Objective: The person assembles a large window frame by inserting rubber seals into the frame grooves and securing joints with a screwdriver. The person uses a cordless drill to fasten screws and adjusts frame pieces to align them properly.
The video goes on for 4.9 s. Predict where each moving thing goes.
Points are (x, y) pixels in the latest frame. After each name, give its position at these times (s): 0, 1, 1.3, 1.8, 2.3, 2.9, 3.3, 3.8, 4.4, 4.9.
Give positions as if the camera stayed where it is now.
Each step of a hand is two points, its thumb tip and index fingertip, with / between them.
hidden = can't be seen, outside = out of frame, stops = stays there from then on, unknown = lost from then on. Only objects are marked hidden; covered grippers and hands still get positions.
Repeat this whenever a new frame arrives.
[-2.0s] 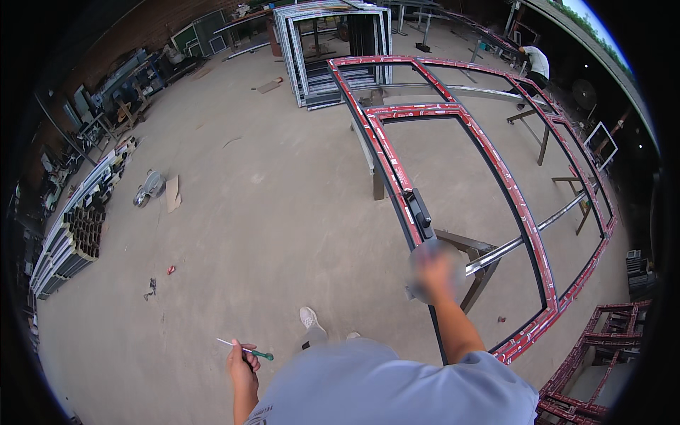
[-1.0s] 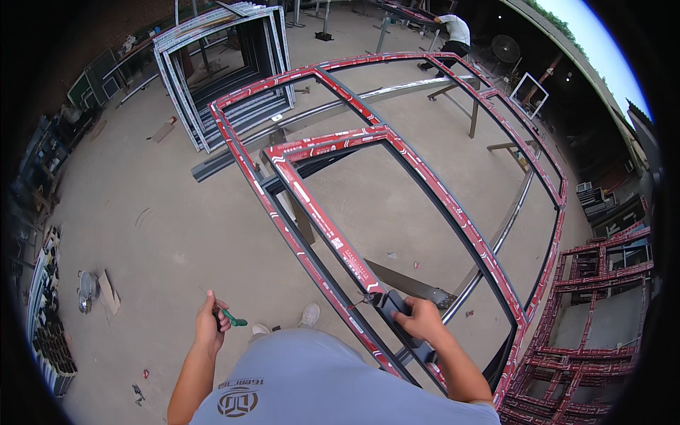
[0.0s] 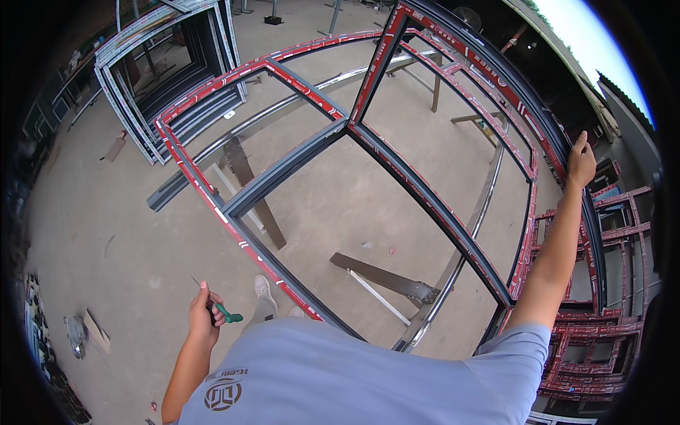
hinged window sash with red tape: (483, 159) (487, 146) (495, 158) (509, 171) (503, 163) (490, 155) (484, 150) stops
green T-handle hex key: (223, 311) (223, 331) (223, 331) (233, 322) (243, 314) (243, 319) (249, 311) (271, 323) (315, 316) (284, 319)
left hand: (201, 280)/(217, 301) (195, 307)/(215, 324) (195, 307)/(213, 323) (209, 297)/(224, 314) (222, 291)/(236, 309) (223, 294)/(235, 310) (227, 289)/(244, 304) (243, 306)/(262, 316) (256, 330)/(267, 302) (256, 337)/(266, 298)
right hand: (579, 131)/(579, 141) (546, 114)/(557, 113) (544, 135)/(564, 125) (452, 206)/(468, 185) (550, 128)/(570, 125) (546, 125)/(559, 128) (396, 238)/(400, 209) (277, 333)/(267, 322) (306, 315)/(298, 312) (274, 328)/(273, 320)

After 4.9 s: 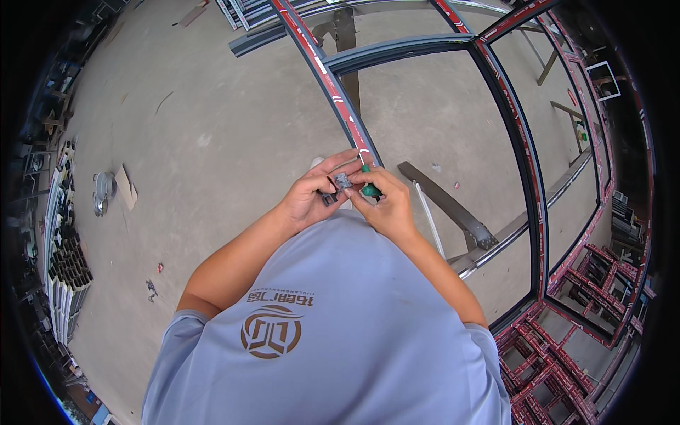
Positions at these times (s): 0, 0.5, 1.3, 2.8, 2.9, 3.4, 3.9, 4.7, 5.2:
green T-handle hex key: (369, 183) (367, 185) (422, 213) (402, 190) (400, 191) (403, 181) (406, 168) (410, 186) (412, 184)
small metal lock keeper: hidden hidden (355, 185) (354, 201) (353, 202) (353, 195) (357, 191) (358, 201) (360, 204)
left hand: (330, 192)/(357, 152) (333, 187)/(356, 161) (348, 175)/(355, 187) (355, 201)/(360, 201) (354, 201)/(359, 201) (352, 196)/(356, 193) (355, 192)/(358, 191) (359, 202)/(359, 204) (363, 200)/(364, 203)
right hand: (351, 191)/(356, 180) (352, 192)/(357, 181) (420, 206)/(408, 202) (420, 174)/(412, 172) (417, 175)/(411, 175) (423, 171)/(418, 181) (448, 167)/(412, 186) (428, 173)/(428, 166) (431, 186)/(424, 183)

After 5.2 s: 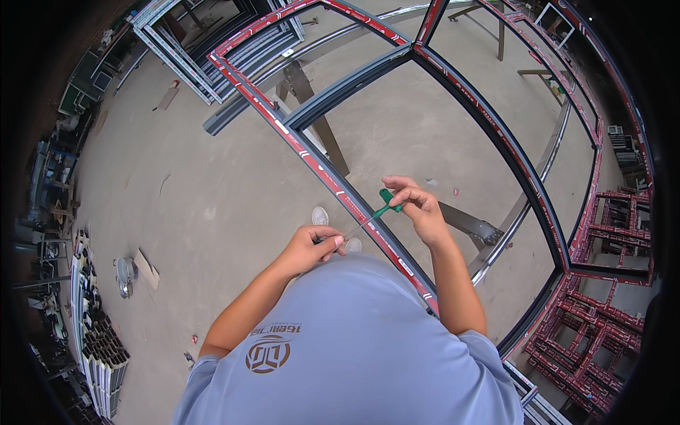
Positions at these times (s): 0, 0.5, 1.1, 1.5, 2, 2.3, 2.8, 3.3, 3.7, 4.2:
green T-handle hex key: (380, 211) (344, 186) (265, 127) (240, 125) (228, 153) (229, 156) (246, 160) (232, 124) (209, 118) (212, 108)
handful of small metal lock fittings: (318, 240) (294, 232) hidden hidden hidden hidden hidden hidden hidden hidden
small metal lock keeper: (341, 243) (316, 230) (248, 162) (227, 158) (221, 189) (223, 193) (238, 199) (222, 161) (201, 151) (204, 139)
left hand: (341, 239)/(345, 242) (316, 227)/(322, 229) (248, 159)/(254, 163) (226, 155)/(232, 158) (220, 187)/(226, 189) (223, 192)/(229, 194) (237, 196)/(242, 198) (220, 159)/(226, 162) (199, 147)/(205, 152) (202, 136)/(206, 140)
right hand: (400, 207)/(391, 207) (368, 190)/(357, 180) (330, 142)/(330, 146) (329, 123)/(328, 131) (325, 126)/(325, 136) (311, 140)/(312, 152) (320, 150)/(321, 159) (344, 117)/(342, 124) (351, 111)/(348, 117) (378, 94)/(378, 103)

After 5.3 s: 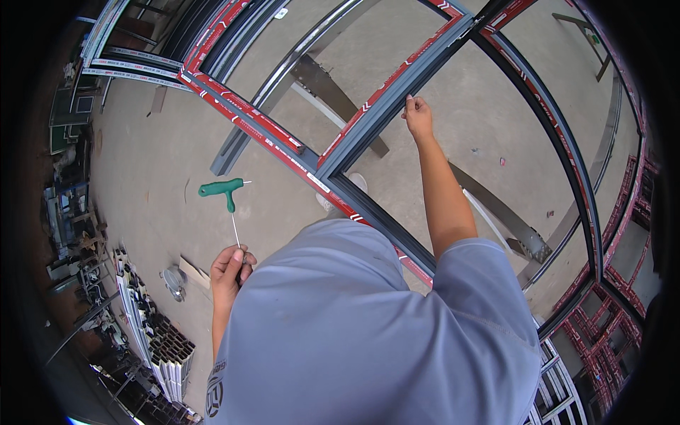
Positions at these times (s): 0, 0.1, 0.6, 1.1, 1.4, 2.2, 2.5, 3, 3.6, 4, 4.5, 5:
green T-handle hex key: (229, 200) (231, 199) (232, 201) (232, 205) (255, 222) (377, 267) (439, 264) (475, 270) (448, 226) (410, 185) (396, 188) (393, 208)
small metal lock keeper: (241, 250) (243, 249) (243, 251) (241, 255) (253, 265) (337, 286) (397, 291) (431, 295) (404, 254) (378, 208) (375, 208) (374, 214)
left hand: (238, 251)/(245, 247) (239, 251)/(246, 246) (240, 251)/(246, 248) (237, 256)/(244, 251) (251, 266)/(257, 261) (337, 287)/(340, 280) (399, 293)/(399, 284) (437, 296)/(435, 291) (409, 257)/(403, 250) (380, 211)/(378, 204) (370, 208)/(374, 206) (368, 213)/(372, 211)
right hand: (407, 95)/(405, 107) (404, 98)/(403, 109) (363, 139)/(360, 155) (357, 140)/(357, 145) (286, 224)/(287, 218) (355, 292)/(357, 288) (425, 284)/(418, 280) (464, 280)/(451, 273) (429, 236)/(426, 235) (392, 195)/(393, 198) (384, 201)/(385, 205) (382, 213)/(384, 211)

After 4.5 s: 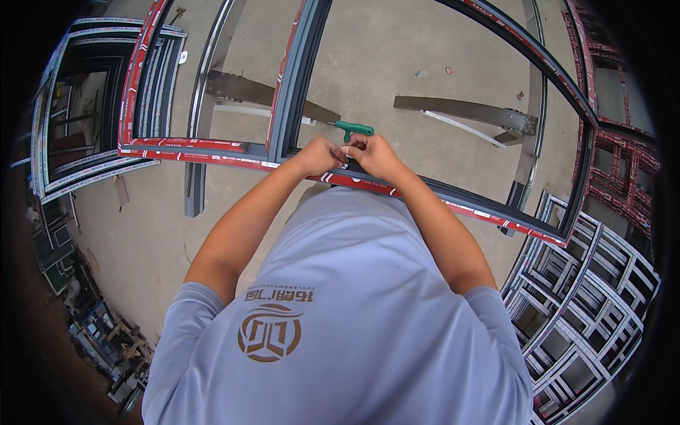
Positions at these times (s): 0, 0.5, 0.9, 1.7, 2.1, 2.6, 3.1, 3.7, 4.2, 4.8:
green T-handle hex key: (350, 133) (356, 151) (358, 157) (349, 152) (351, 152) (350, 152) (347, 153) (360, 146) (363, 147) (370, 150)
right hand: (345, 150)/(350, 154) (348, 161)/(350, 159) (351, 166)/(348, 162) (346, 169)/(348, 162) (345, 165)/(350, 162) (344, 167)/(349, 163) (344, 167)/(348, 162) (348, 156)/(349, 152) (361, 157)/(357, 155) (371, 158)/(366, 155)

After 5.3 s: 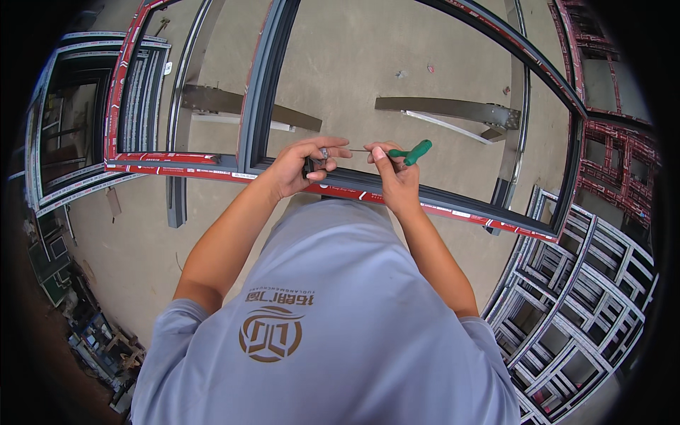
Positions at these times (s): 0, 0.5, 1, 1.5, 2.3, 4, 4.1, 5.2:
green T-handle hex key: (402, 154) (448, 198) (443, 216) (422, 255) (438, 333) (545, 319) (547, 317) (579, 230)
handful of small metal lock fittings: (318, 160) (359, 216) (385, 271) (385, 305) (410, 356) (517, 339) (521, 336) (561, 243)
left hand: (320, 156)/(344, 144) (362, 211)/(385, 172) (388, 271)/(391, 225) (390, 307)/(389, 292) (418, 358)/(420, 347) (525, 339)/(521, 334) (527, 337)/(523, 332) (565, 246)/(559, 241)
right hand: (377, 152)/(368, 151) (416, 203)/(404, 203) (423, 233)/(402, 232) (408, 284)/(391, 278) (422, 346)/(425, 339) (538, 325)/(531, 323) (540, 323)/(533, 320) (574, 234)/(570, 236)

